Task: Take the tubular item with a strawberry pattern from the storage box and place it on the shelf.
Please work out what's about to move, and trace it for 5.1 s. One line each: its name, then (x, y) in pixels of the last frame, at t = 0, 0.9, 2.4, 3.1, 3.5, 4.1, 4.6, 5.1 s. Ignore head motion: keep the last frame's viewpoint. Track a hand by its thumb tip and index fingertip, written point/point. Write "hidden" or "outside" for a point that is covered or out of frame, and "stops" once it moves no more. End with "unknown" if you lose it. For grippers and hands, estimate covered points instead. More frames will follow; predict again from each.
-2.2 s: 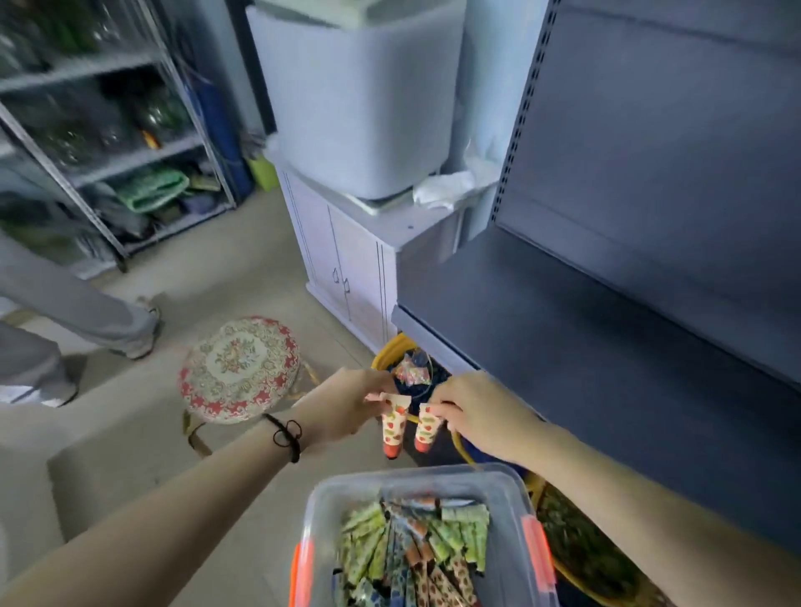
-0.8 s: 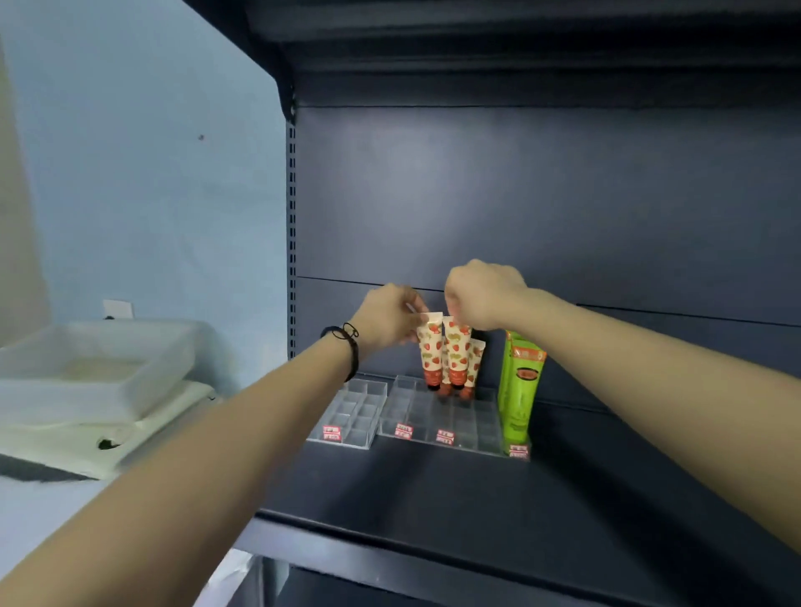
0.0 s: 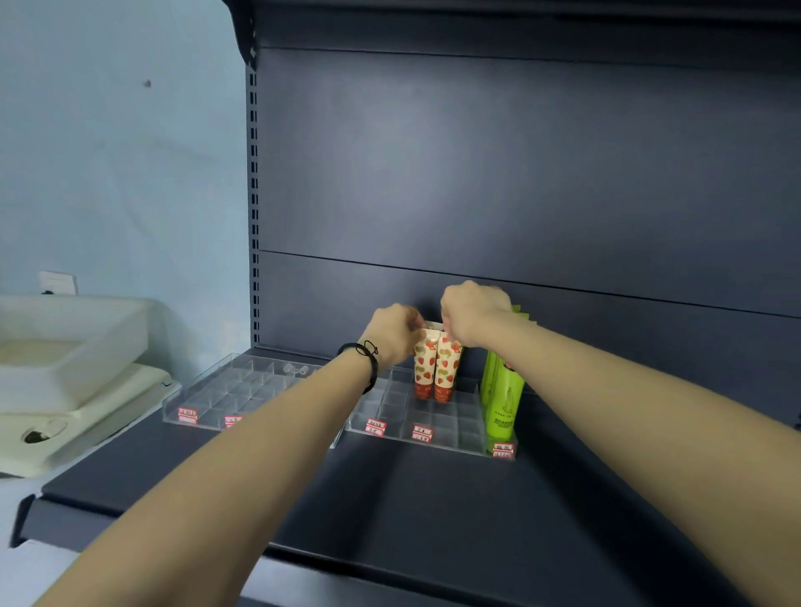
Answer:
strawberry-patterned tube: hidden hidden outside outside outside outside (229, 502) (409, 352)
strawberry-patterned tube: hidden hidden outside outside outside outside (323, 493) (447, 361)
left hand: (420, 327)/(421, 327) (313, 543)/(267, 533) outside outside outside outside (277, 406)/(267, 400) (408, 309)/(410, 310)
right hand: (460, 321)/(448, 318) (310, 575)/(370, 524) outside outside outside outside (307, 437)/(310, 437) (457, 305)/(440, 305)

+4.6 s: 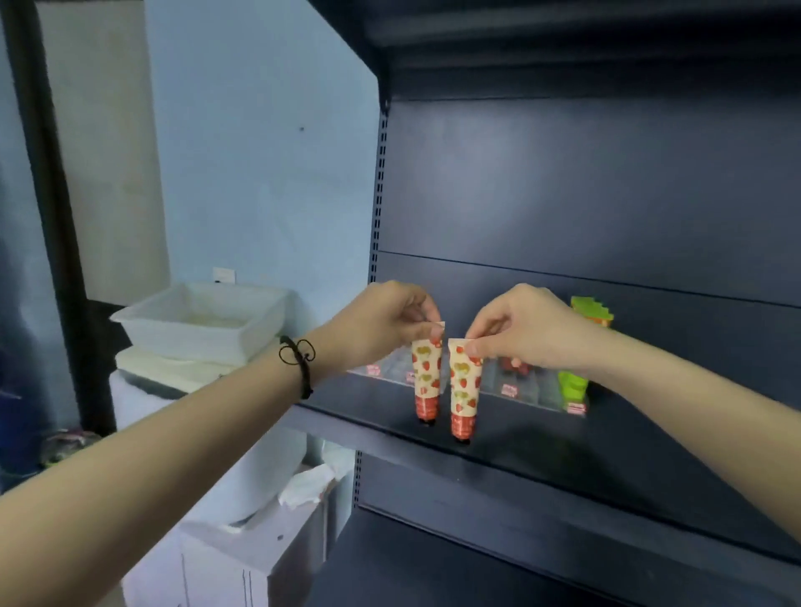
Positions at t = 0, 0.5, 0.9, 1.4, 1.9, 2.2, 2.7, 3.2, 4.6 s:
strawberry-patterned tube: (427, 373) (507, 323) (512, 344) stops
strawberry-patterned tube: (464, 388) (533, 335) (532, 350) stops
left hand: (443, 332)/(437, 329) (504, 294)/(504, 295) (507, 317)/(511, 318) (511, 313)/(511, 302) (413, 437)/(394, 428) outside outside outside outside
right hand: (461, 349)/(463, 350) (544, 290)/(529, 291) (545, 311)/(533, 306) (543, 305)/(535, 306) (430, 445)/(458, 434) outside outside outside outside

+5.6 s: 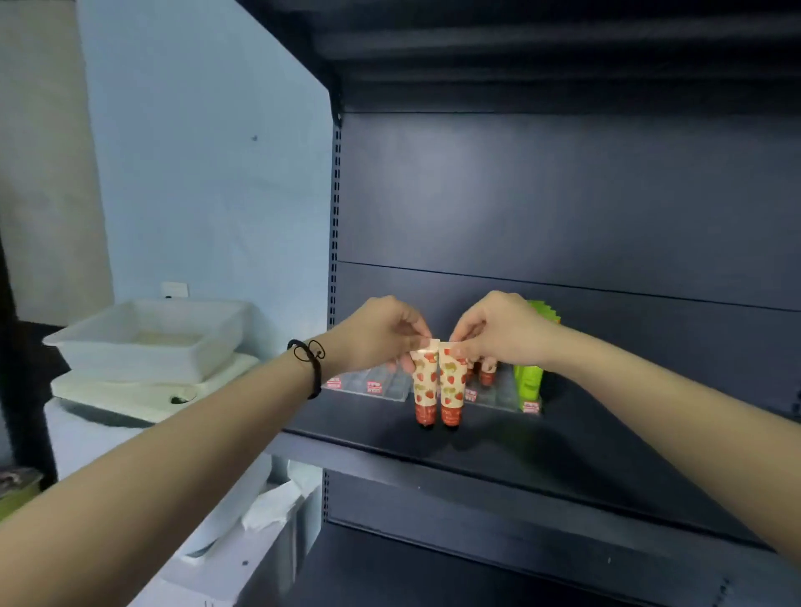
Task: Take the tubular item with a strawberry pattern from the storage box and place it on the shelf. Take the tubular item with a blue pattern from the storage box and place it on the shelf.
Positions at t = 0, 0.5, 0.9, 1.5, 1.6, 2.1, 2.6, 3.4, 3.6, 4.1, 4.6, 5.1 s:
strawberry-patterned tube: (425, 386) (466, 349) (468, 357) stops
strawberry-patterned tube: (452, 383) (489, 345) (490, 352) (493, 361) stops
left hand: (429, 339)/(429, 345) (460, 314)/(465, 323) (468, 324)/(469, 329) (462, 322)/(462, 309) (454, 323)/(454, 306) (361, 453)/(346, 453) outside outside outside outside outside outside
right hand: (450, 352)/(449, 350) (499, 307)/(487, 309) (498, 315)/(488, 312) (496, 328)/(492, 323) (494, 326)/(489, 319) (394, 441)/(412, 429) outside outside outside outside outside outside

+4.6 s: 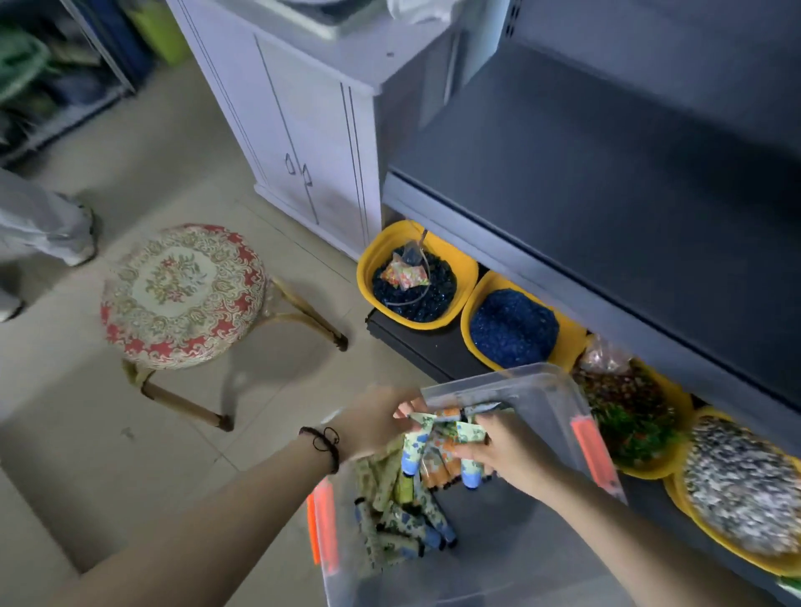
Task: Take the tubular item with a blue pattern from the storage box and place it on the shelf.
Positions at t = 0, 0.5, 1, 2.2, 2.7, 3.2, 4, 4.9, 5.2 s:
left hand: (420, 418)/(423, 408) outside unknown

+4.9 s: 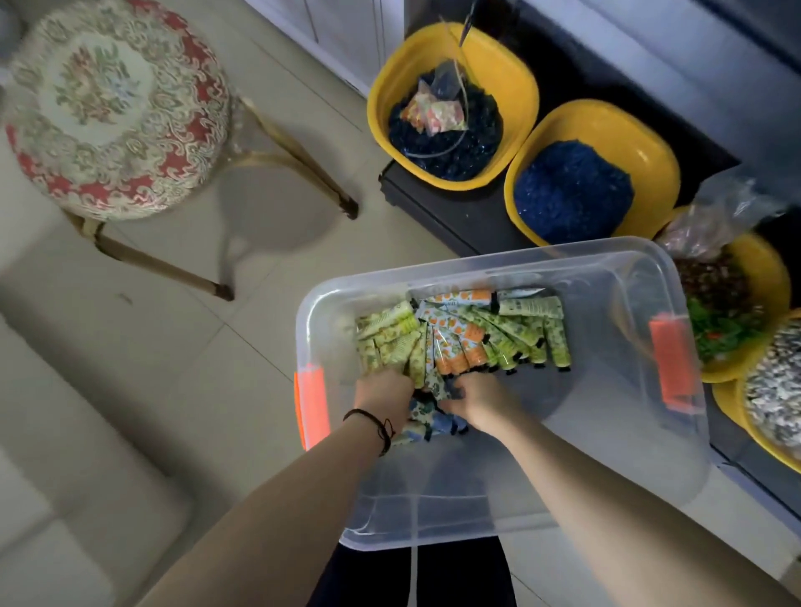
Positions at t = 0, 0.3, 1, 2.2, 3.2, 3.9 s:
blue-patterned tube: hidden (409, 403) (422, 373) hidden hidden hidden
blue-patterned tube: (441, 392) (433, 391) (501, 367) hidden hidden hidden
left hand: (396, 405)/(396, 392) (386, 402)/(395, 394) (429, 349)/(423, 338) unknown
right hand: (439, 401)/(464, 408) (431, 399)/(445, 397) (505, 359)/(514, 373) unknown

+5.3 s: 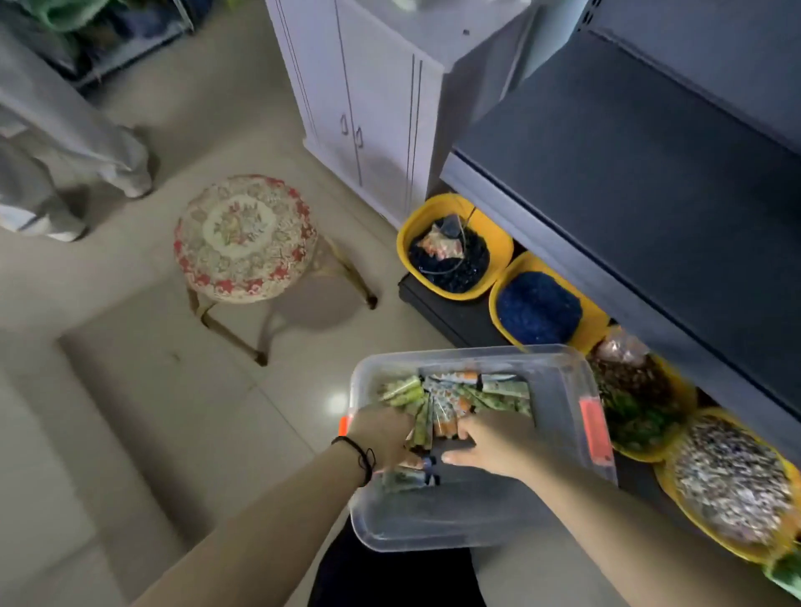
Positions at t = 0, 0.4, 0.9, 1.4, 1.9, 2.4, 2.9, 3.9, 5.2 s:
blue-patterned tube: (413, 478) (413, 478) (413, 480) (400, 464) (405, 468) (403, 483) (410, 475) outside hidden
blue-patterned tube: (422, 462) (422, 462) (426, 461) (425, 463) (441, 465) (443, 465) (463, 452) hidden hidden
left hand: (425, 459)/(400, 435) (418, 476)/(411, 460) (410, 471)/(415, 465) (413, 463)/(411, 457) (417, 471)/(420, 462) (420, 467)/(410, 460) (423, 487)/(430, 454) outside unknown
right hand: (442, 451)/(476, 440) (443, 475)/(451, 459) (434, 460)/(420, 453) (429, 467)/(423, 455) (458, 464)/(456, 458) (451, 469)/(465, 465) (469, 470)/(462, 455) outside unknown

